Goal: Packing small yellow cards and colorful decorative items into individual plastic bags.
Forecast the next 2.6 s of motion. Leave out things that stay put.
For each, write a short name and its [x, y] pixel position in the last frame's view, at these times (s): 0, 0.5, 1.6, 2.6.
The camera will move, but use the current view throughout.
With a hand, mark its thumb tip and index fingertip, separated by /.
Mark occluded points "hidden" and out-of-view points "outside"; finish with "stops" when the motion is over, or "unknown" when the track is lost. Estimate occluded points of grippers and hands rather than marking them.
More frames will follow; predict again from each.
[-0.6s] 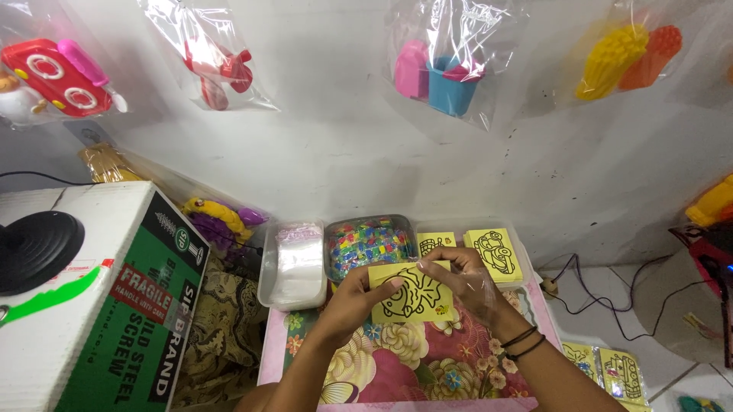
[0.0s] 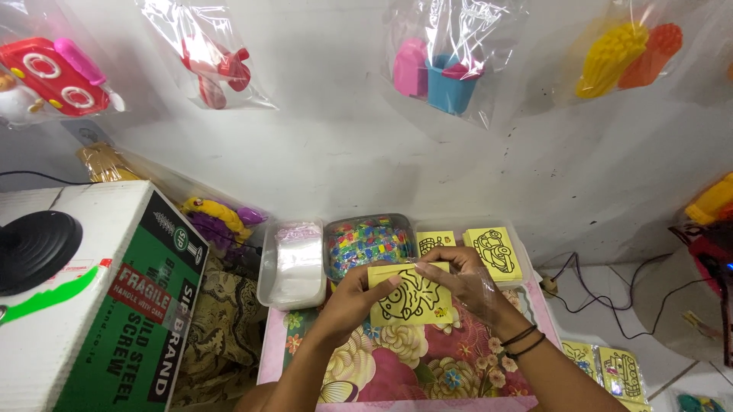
yellow card with fish drawing: [410, 294] [408, 293] [406, 289] [402, 282]
small clear plastic bag: [475, 292] [474, 290] [471, 284] [464, 274]
right hand: [419, 270]/[419, 275] [419, 270]/[419, 275] [426, 269]/[422, 269] [425, 280]/[450, 290]

